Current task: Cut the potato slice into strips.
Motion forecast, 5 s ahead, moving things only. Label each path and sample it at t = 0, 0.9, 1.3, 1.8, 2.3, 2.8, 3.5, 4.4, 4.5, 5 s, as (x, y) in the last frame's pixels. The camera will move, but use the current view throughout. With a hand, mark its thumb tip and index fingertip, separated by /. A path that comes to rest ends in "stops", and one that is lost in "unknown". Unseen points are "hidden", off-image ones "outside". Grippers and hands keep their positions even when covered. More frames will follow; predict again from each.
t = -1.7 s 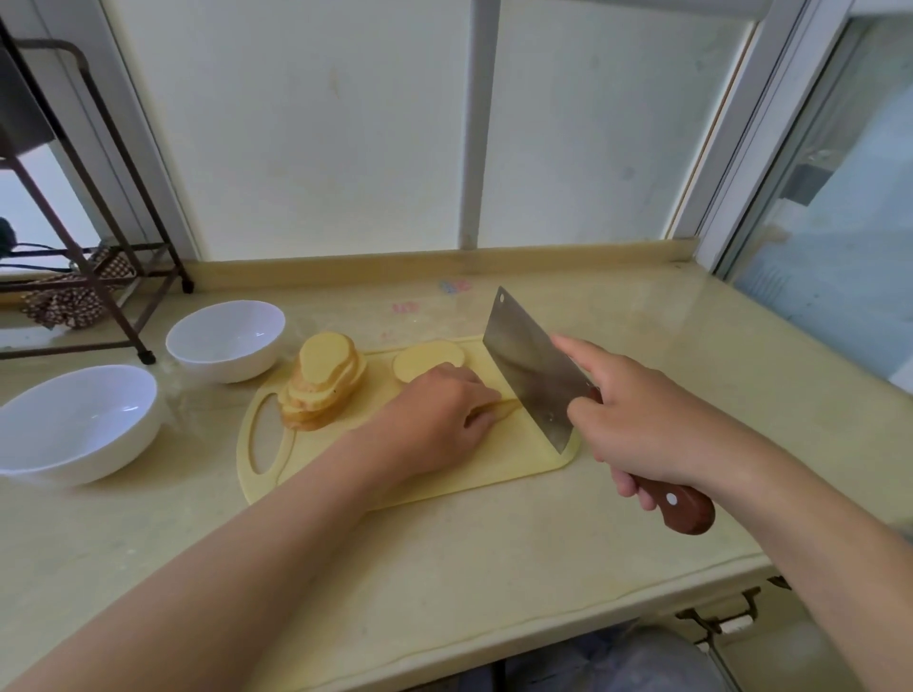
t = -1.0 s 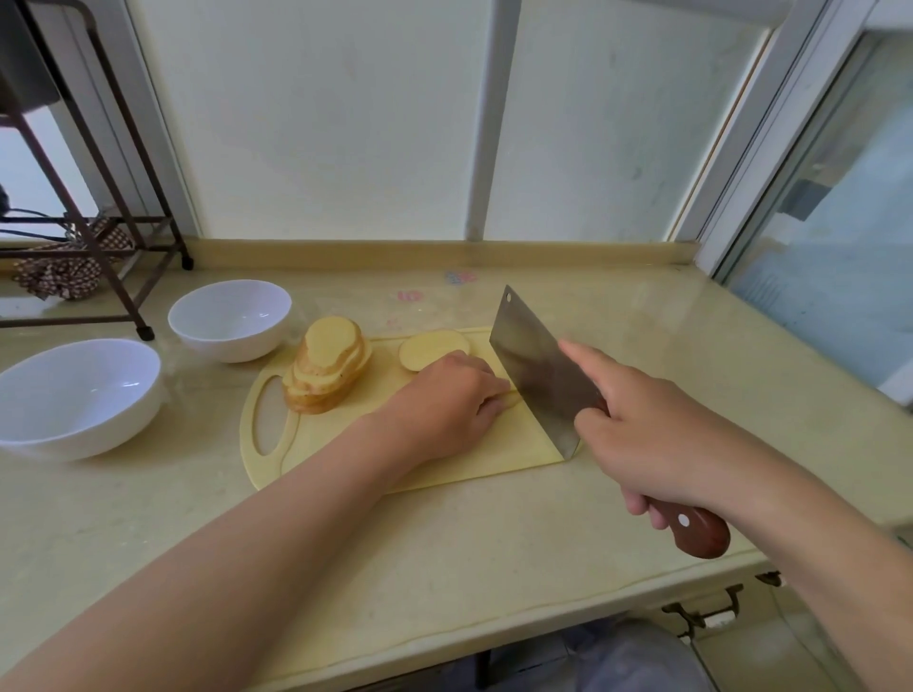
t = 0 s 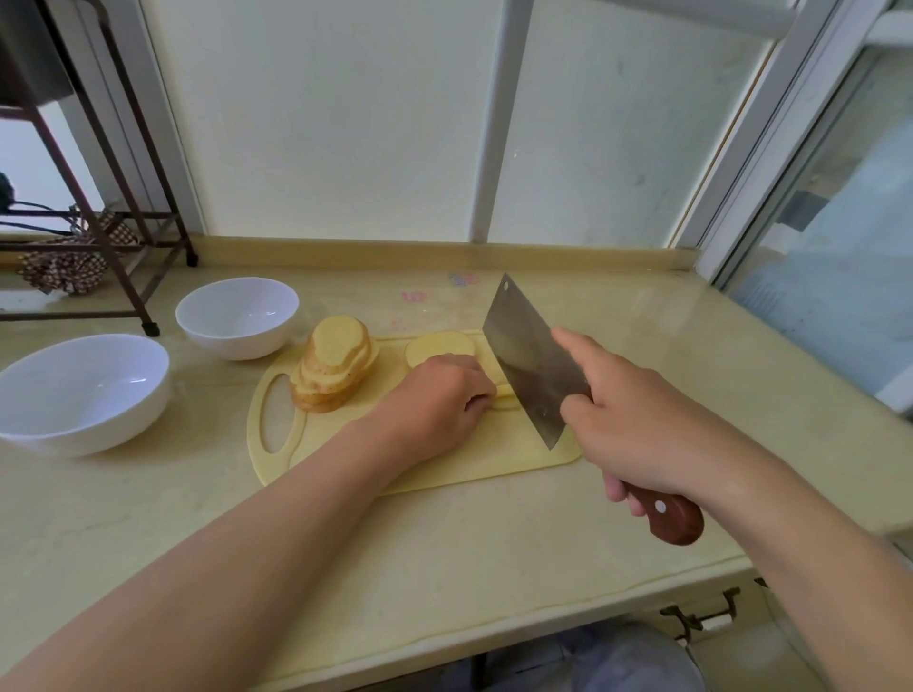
cleaver with wooden handle: (551, 380) (550, 395) (536, 396) (535, 395) (592, 358) (613, 386) (620, 412) (579, 444) (580, 442) (529, 379)
bunch of small potato pieces: (501, 397) (501, 392) (499, 391) (498, 390) (510, 393) (512, 389) (528, 385) hidden hidden hidden
left hand: (485, 397)/(480, 404) (486, 388)/(486, 396) (490, 388)/(491, 394) (486, 390)/(486, 397) (484, 390)/(484, 395) (491, 388)/(487, 375) (517, 385)/(504, 400) (533, 380)/(518, 388) (534, 383)/(524, 392) (482, 322)/(479, 327)
right hand: (576, 395)/(547, 314) (572, 412)/(549, 329) (552, 412)/(531, 336) (552, 419)/(535, 342) (618, 373)/(601, 314) (641, 406)/(624, 344) (654, 432)/(635, 369) (596, 462)/(586, 400) (599, 461)/(589, 392) (547, 399)/(539, 339)

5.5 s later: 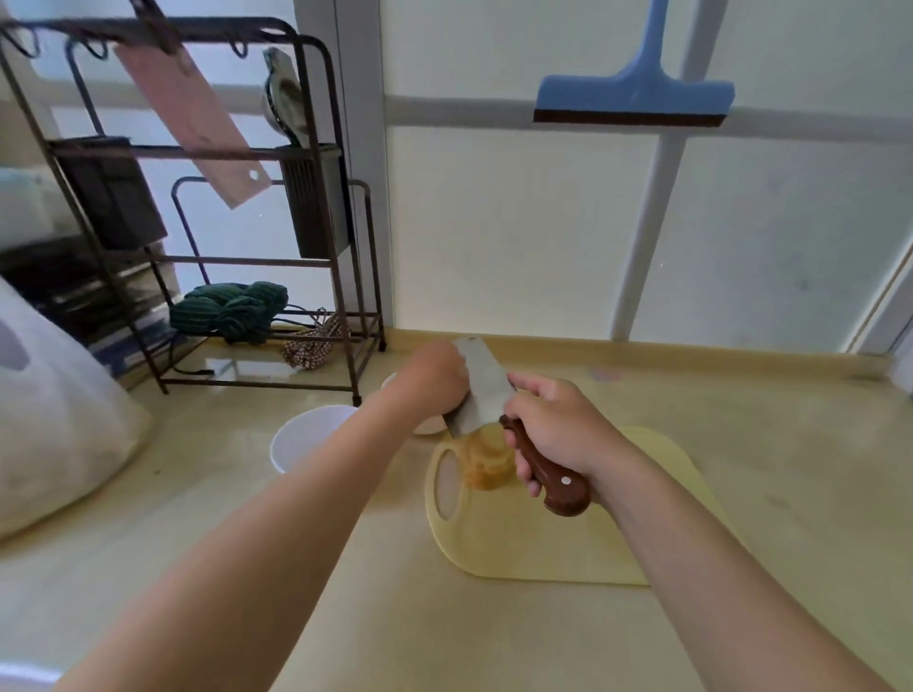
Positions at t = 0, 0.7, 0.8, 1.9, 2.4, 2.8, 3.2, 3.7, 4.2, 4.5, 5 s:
cleaver with wooden handle: (492, 399) (568, 388) (602, 391) (712, 492) (706, 505) (691, 496) (697, 489) (686, 485) (692, 494) (692, 488) (659, 471)
oval potato slice: (587, 445) (587, 445) (587, 445) (626, 474) (629, 490) (639, 494) (648, 507) stops
left hand: (453, 359)/(450, 375) (434, 361)/(453, 363) (472, 361)/(481, 364) (621, 481)/(608, 461) (642, 525)/(623, 487) (632, 526)/(643, 496) (631, 511)/(646, 506) (634, 511)/(644, 507) (643, 509)/(645, 503) stops
right hand: (515, 412)/(504, 367) (597, 398)/(576, 364) (634, 403)/(616, 358) (753, 510)/(709, 447) (734, 538)/(689, 473) (718, 527)/(702, 489) (732, 508)/(692, 462) (712, 506)/(678, 456) (725, 515)/(664, 423) (733, 513)/(663, 424) (691, 489)/(631, 419)

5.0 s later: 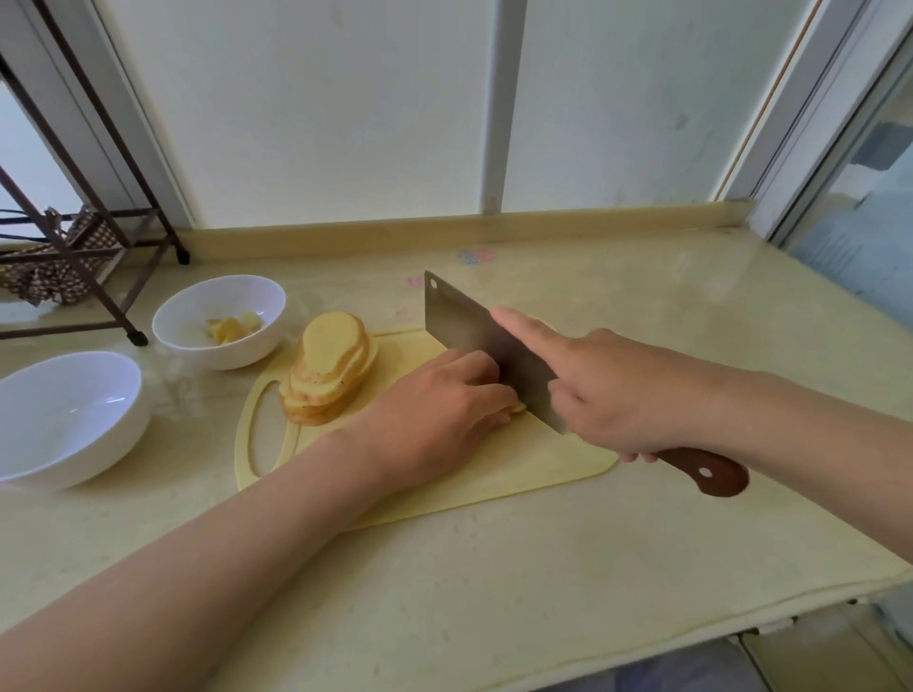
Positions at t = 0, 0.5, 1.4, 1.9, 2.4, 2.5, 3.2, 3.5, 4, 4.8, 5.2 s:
cleaver with wooden handle: (519, 364) (521, 356) (533, 375) (494, 358) (516, 370) (521, 368) (516, 379) (485, 363) (516, 384) (505, 351) (500, 367)
oval potato slice: (515, 405) (502, 400) (506, 406) (502, 407) (499, 405) (500, 405) (499, 409) (495, 409) (509, 422) (479, 395) (479, 403)
left hand: (509, 408)/(514, 401) (494, 416)/(494, 410) (480, 406)/(501, 400) (478, 410)/(503, 401) (471, 406)/(477, 412) (469, 407)/(475, 411) (467, 409)/(482, 407) (465, 409)/(479, 412) (476, 416)/(490, 422) (457, 406)/(463, 407) (466, 402)/(462, 406)
right hand: (555, 378)/(485, 307) (559, 357)/(491, 289) (571, 373)/(491, 303) (530, 368)/(460, 299) (553, 368)/(481, 297) (558, 367)/(485, 293) (563, 379)/(475, 311) (518, 373)/(449, 299) (557, 397)/(479, 323) (545, 352)/(474, 273) (540, 369)/(463, 290)

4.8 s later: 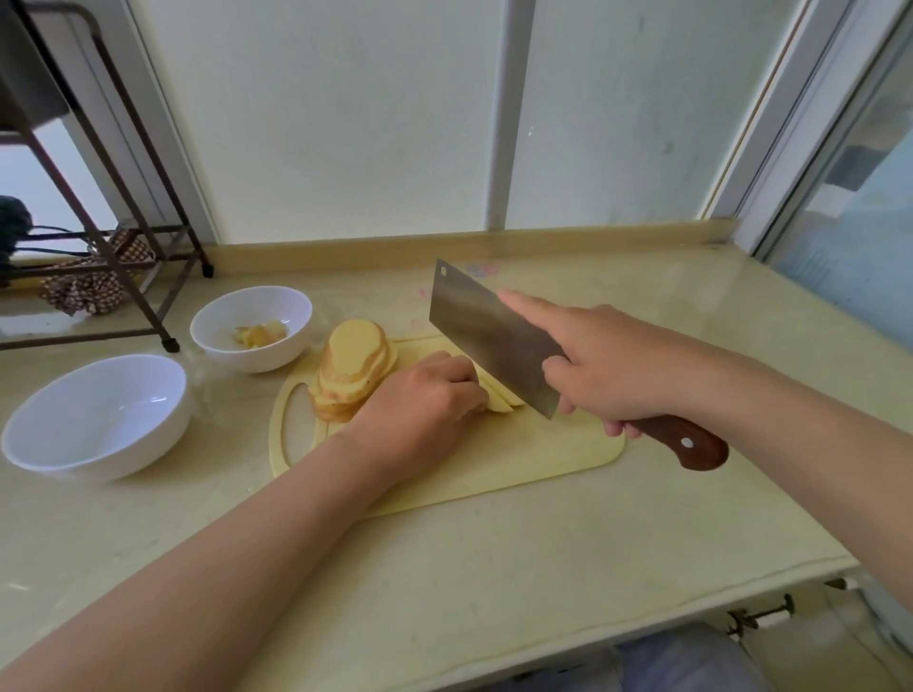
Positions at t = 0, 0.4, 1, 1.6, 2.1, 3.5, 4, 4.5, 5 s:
cleaver with wooden handle: (519, 351) (515, 365) (518, 368) (511, 371) (497, 363) (608, 374) (592, 378) (562, 368) (573, 365)
oval potato slice: (494, 394) (494, 401) (496, 401) (496, 403) (495, 402) (508, 391) (520, 394) (504, 395) (506, 396)
left hand: (473, 404)/(479, 406) (482, 399)/(477, 404) (483, 395)/(482, 396) (480, 397)/(480, 399) (475, 401)/(481, 397) (541, 417)/(519, 352) (549, 420)/(515, 376) (488, 410)/(483, 374) (507, 411)/(510, 377)
right hand: (556, 351)/(490, 281) (552, 366)/(481, 297) (557, 367)/(484, 298) (547, 374)/(472, 308) (529, 375)/(469, 302) (635, 383)/(592, 298) (625, 393)/(572, 305) (603, 383)/(547, 300) (614, 379)/(559, 292)

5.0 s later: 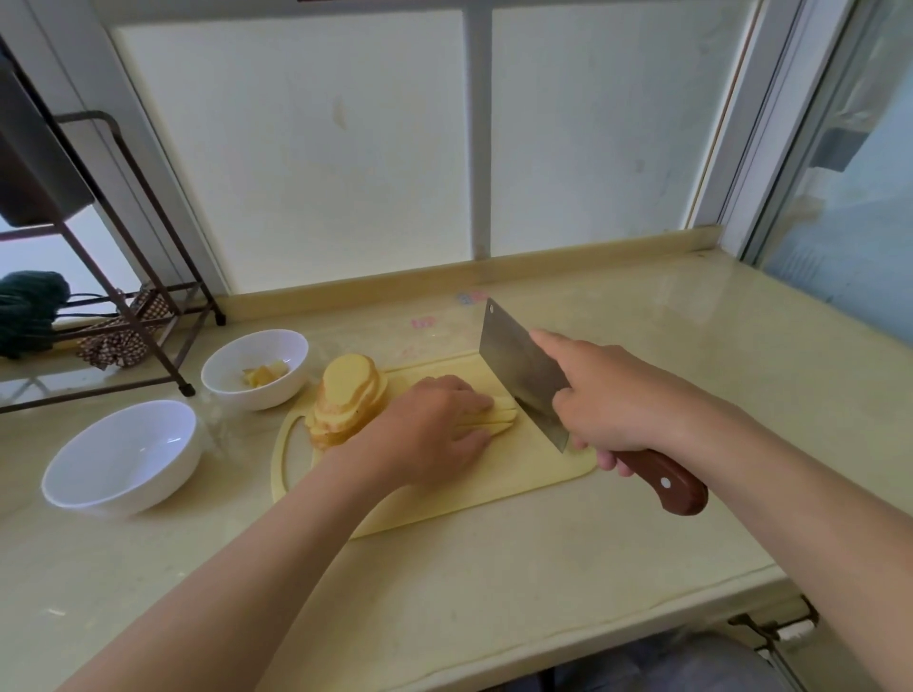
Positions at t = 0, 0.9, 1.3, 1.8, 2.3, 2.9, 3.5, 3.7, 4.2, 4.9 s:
cleaver with wooden handle: (542, 382) (516, 385) (516, 395) (482, 370) (527, 379) (529, 388) (503, 391) (503, 399) (482, 402) (478, 375)
oval potato slice: (488, 415) (489, 420) (488, 420) (483, 422) (472, 421) (479, 416) (477, 421) (478, 424) (475, 423) (466, 418)
left hand: (488, 430)/(492, 397) (487, 428)/(494, 417) (482, 419)/(494, 414) (473, 423)/(484, 424) (469, 442)/(472, 412) (469, 428)/(461, 426) (471, 436)/(460, 438) (471, 429)/(464, 436) (471, 427)/(467, 437) (472, 422)/(454, 408)
right hand: (579, 393)/(526, 315) (554, 396)/(497, 318) (546, 405)/(499, 326) (511, 413)/(485, 324) (556, 395)/(520, 313) (557, 401)/(517, 316) (531, 400)/(482, 326) (528, 412)/(481, 332) (513, 426)/(466, 343) (502, 396)/(471, 318)

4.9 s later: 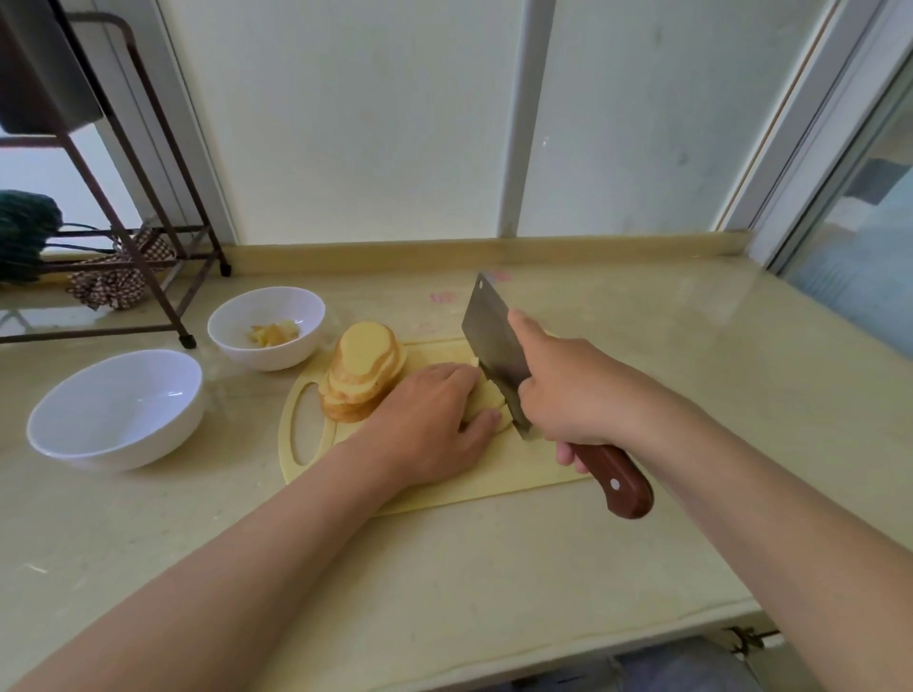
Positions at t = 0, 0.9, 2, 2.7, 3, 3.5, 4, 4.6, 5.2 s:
cleaver with wooden handle: (511, 360) (559, 368) (535, 390) (518, 407) (493, 375) (514, 385) (521, 370) (503, 397) (471, 377)
oval potato slice: (489, 402) (492, 399) (496, 415) (494, 421) (493, 422) (489, 418) (481, 405) (473, 419) (460, 402)
left hand: (497, 407)/(476, 391) (471, 362)/(483, 357) (498, 411)/(489, 407) (487, 415)/(489, 420) (484, 418)/(487, 423) (486, 419)/(486, 422) (456, 407)/(450, 423) (459, 413)/(464, 418) (455, 414)/(455, 426)
right hand: (536, 384)/(508, 297) (591, 380)/(545, 291) (564, 406)/(520, 312) (560, 438)/(504, 335) (524, 400)/(483, 312) (544, 402)/(509, 318) (553, 386)/(511, 296) (540, 412)/(490, 322) (506, 403)/(467, 311)

